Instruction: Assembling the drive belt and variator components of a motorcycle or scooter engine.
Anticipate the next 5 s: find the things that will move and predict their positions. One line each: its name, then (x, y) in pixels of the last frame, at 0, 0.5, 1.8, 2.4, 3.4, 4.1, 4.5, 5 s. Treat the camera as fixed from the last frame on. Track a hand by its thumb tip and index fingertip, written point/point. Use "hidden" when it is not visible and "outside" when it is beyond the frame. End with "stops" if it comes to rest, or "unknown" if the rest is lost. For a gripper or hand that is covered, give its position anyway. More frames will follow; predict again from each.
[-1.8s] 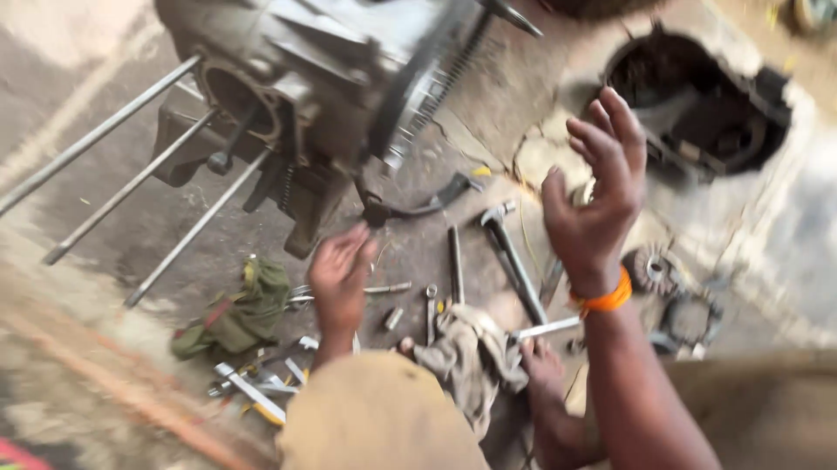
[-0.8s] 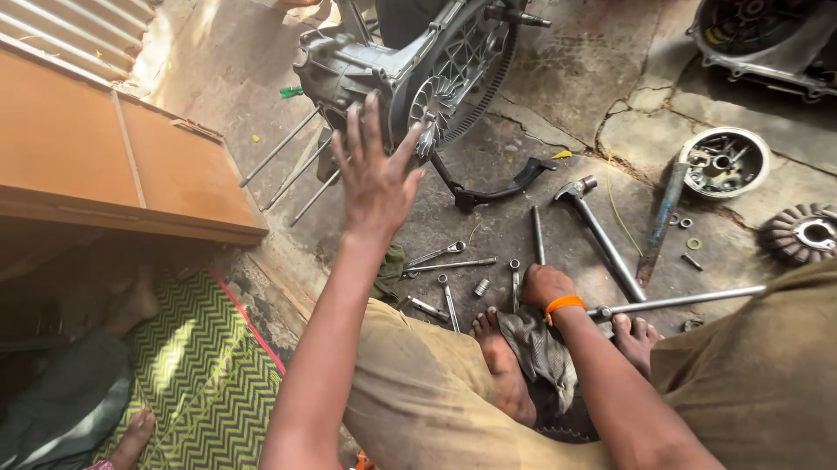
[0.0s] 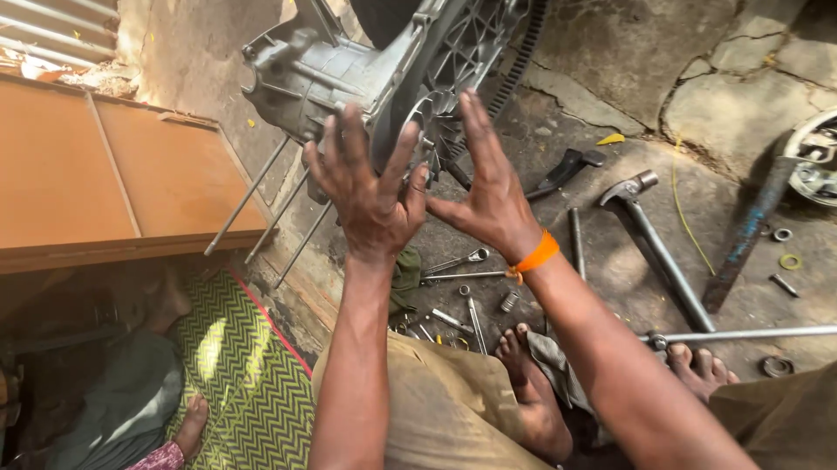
finned variator pulley: (432, 131) (427, 136) (421, 139) (425, 147) (449, 172) (438, 190) (451, 189) (453, 190)
left hand: (422, 163)/(408, 125) (417, 160)/(320, 121) (413, 178)/(307, 160) (414, 184)/(308, 167) (399, 218)/(313, 181) (394, 214)/(310, 176) (403, 212)/(316, 186) (402, 206)/(315, 184)
right hand: (420, 199)/(468, 94) (416, 195)/(454, 92) (413, 202)/(457, 94) (414, 211)/(451, 112) (405, 85)/(398, 46) (378, 85)/(396, 53) (385, 105)/(378, 53) (400, 96)/(397, 67)

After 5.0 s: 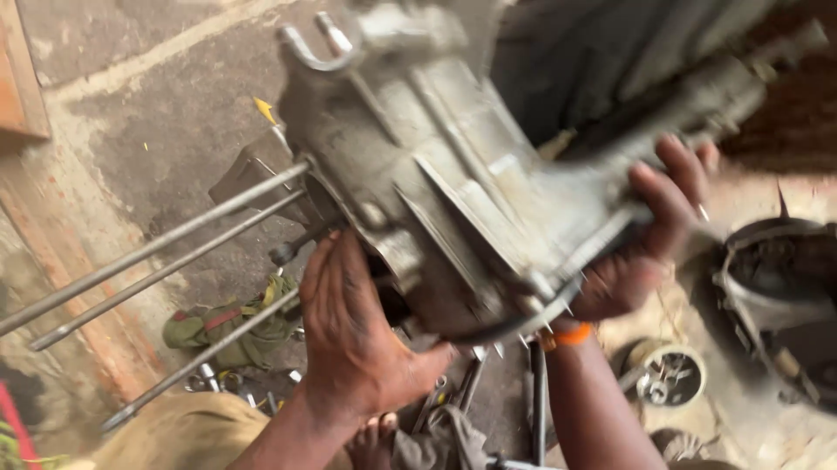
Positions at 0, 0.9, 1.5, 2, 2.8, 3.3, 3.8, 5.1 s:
finned variator pulley: (523, 326) (526, 349) (523, 291) (521, 230) (487, 199) (506, 216) (491, 260) (515, 330)
small metal washer: hidden hidden hidden hidden (638, 431) (661, 428) (697, 423) (562, 383)
grey rag: (438, 441) (438, 441) outside outside stops
left hand: (464, 327)/(353, 231) (504, 363)/(371, 250) (460, 314)/(377, 227) (416, 300)/(374, 240) (402, 290)/(369, 256) (422, 299)/(380, 263) (436, 322)/(306, 205) (476, 396)/(379, 312)
right hand: (664, 259)/(627, 178) (515, 404)/(521, 397) outside (633, 449)/(652, 448) (635, 432)/(636, 435) (716, 464)/(722, 458) (700, 427)/(684, 413) (544, 383)/(587, 387)

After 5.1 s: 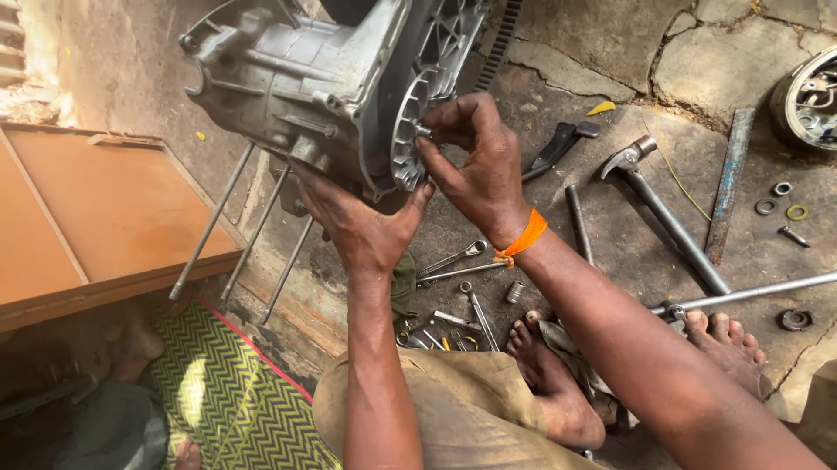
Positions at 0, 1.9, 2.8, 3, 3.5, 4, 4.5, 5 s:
finned variator pulley: (413, 131) (517, 118) (517, 118) (517, 118) (517, 118) (517, 118) (519, 104) (516, 104)
large dark flange nut: (794, 319) outside (510, 143) (512, 150) (502, 155) (500, 147) (509, 129) (511, 123)
left hand: (429, 188)/(293, 163) (485, 6)/(462, 36) (378, 138)/(316, 115) (375, 131)/(307, 118) (382, 139)/(348, 95) (501, 128)/(383, 82) (502, 140)/(398, 83) (499, 149)/(398, 84)
right hand: (422, 141)/(438, 120) outside (508, 161)/(518, 115) (505, 163)/(516, 120) (501, 168)/(512, 127) (504, 157)/(522, 116) (523, 135)/(540, 89) (519, 137)/(538, 89)

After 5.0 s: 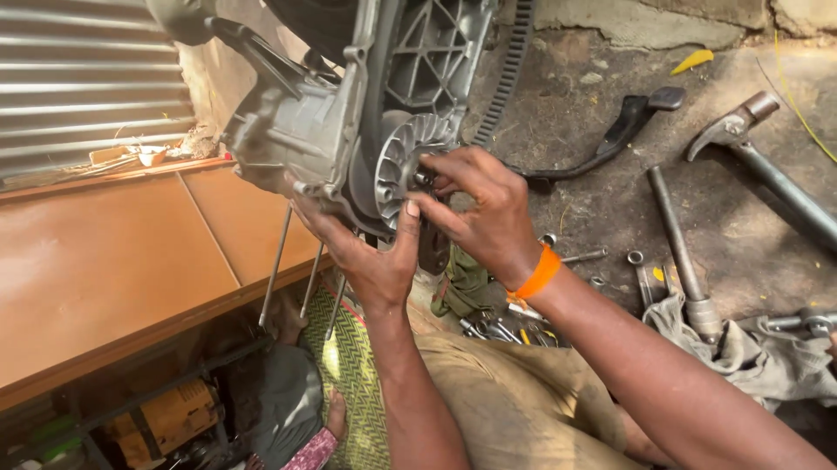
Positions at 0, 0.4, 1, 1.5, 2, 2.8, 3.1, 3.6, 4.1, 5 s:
finned variator pulley: (412, 167) (409, 179) (410, 184) (402, 186) (396, 179) (398, 195) (370, 204) (377, 217) (375, 229) (386, 213)
large dark flange nut: (422, 178) (422, 192) (424, 193) (424, 189) (411, 185) (425, 198) (426, 200) (415, 211) (468, 201) (470, 176)
left hand: (414, 204)/(292, 187) (416, 218)/(284, 202) (407, 203)/(292, 196) (416, 205)/(292, 199) (404, 196)/(292, 202) (413, 212)/(297, 210) (386, 239)/(273, 215) (394, 230)/(279, 221) (401, 241)/(267, 243) (389, 217)/(288, 224)
right hand: (417, 199)/(428, 152) (426, 213)/(425, 171) (442, 187)/(447, 149) (433, 186)/(429, 171) (419, 181)/(417, 171) (434, 215)/(423, 183) (433, 209)/(427, 186) (422, 215)/(409, 188) (465, 203)/(464, 175) (434, 186)/(455, 124)

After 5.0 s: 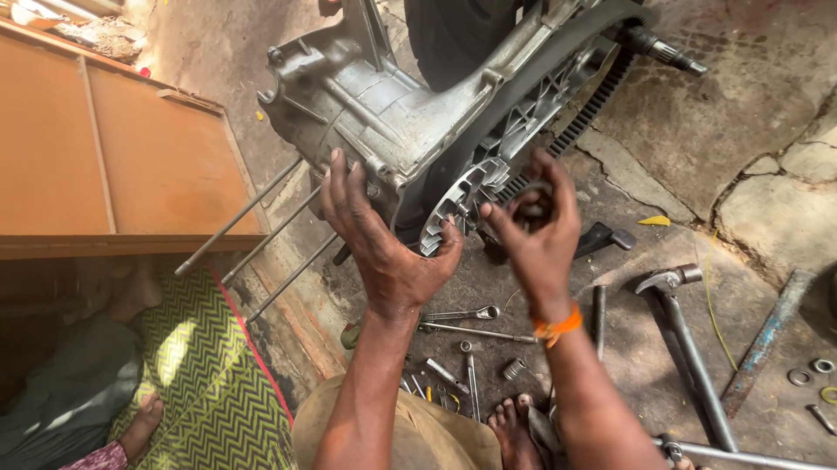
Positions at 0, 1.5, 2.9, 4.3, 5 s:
finned variator pulley: (463, 205) (505, 172) (484, 195) (473, 207) (473, 200)
large dark flange nut: (530, 209) hidden hidden hidden (483, 207)
left hand: (445, 211)/(356, 165) (471, 193)/(483, 151) (443, 207)/(386, 172) (464, 225)/(371, 161) (467, 222)/(375, 155)
right hand: (484, 203)/(531, 160) (541, 147)/(513, 163) (522, 182)/(516, 182) (453, 242)/(507, 165) (473, 208)/(490, 192)

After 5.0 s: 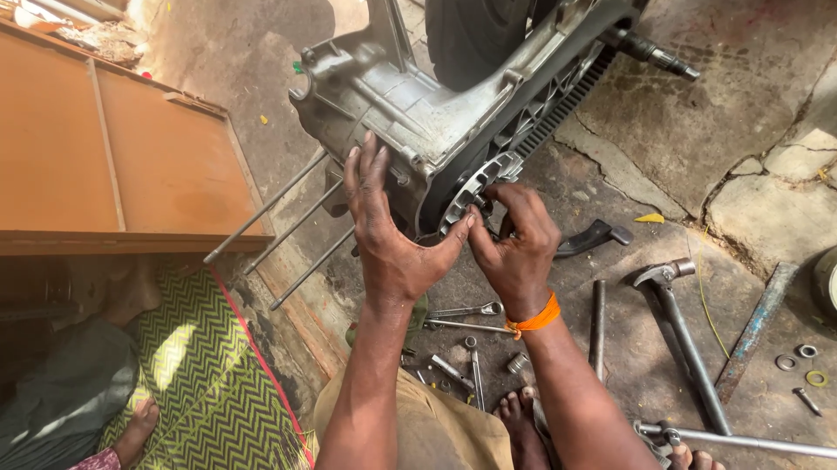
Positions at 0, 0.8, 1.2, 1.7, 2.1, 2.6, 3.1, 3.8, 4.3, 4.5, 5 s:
finned variator pulley: (479, 192) (476, 198) (476, 202) (474, 203) (473, 202) (470, 202) (452, 209) (438, 205) (394, 229) (393, 220) (378, 194)
large dark flange nut: (484, 204) (485, 207) (523, 235) (505, 218) (487, 212) (482, 211) hidden hidden hidden hidden hidden
left hand: (468, 218)/(382, 149) (463, 207)/(382, 152) (462, 205)/(380, 152) (465, 206)/(380, 154) (462, 210)/(381, 155) (462, 209)/(377, 154) (459, 216)/(367, 154) (457, 215)/(360, 160) (453, 238)/(346, 166) (457, 246)/(370, 162) (433, 211)/(380, 154)
right hand: (474, 205)/(491, 190) (470, 209)/(483, 192) (488, 217)/(515, 191) (508, 220)/(515, 202) (490, 225)/(502, 198) (472, 221)/(489, 192) (473, 221)/(481, 195) (473, 215)/(482, 191) (482, 222)/(494, 198) (495, 219)/(502, 200) (511, 210)/(521, 194)

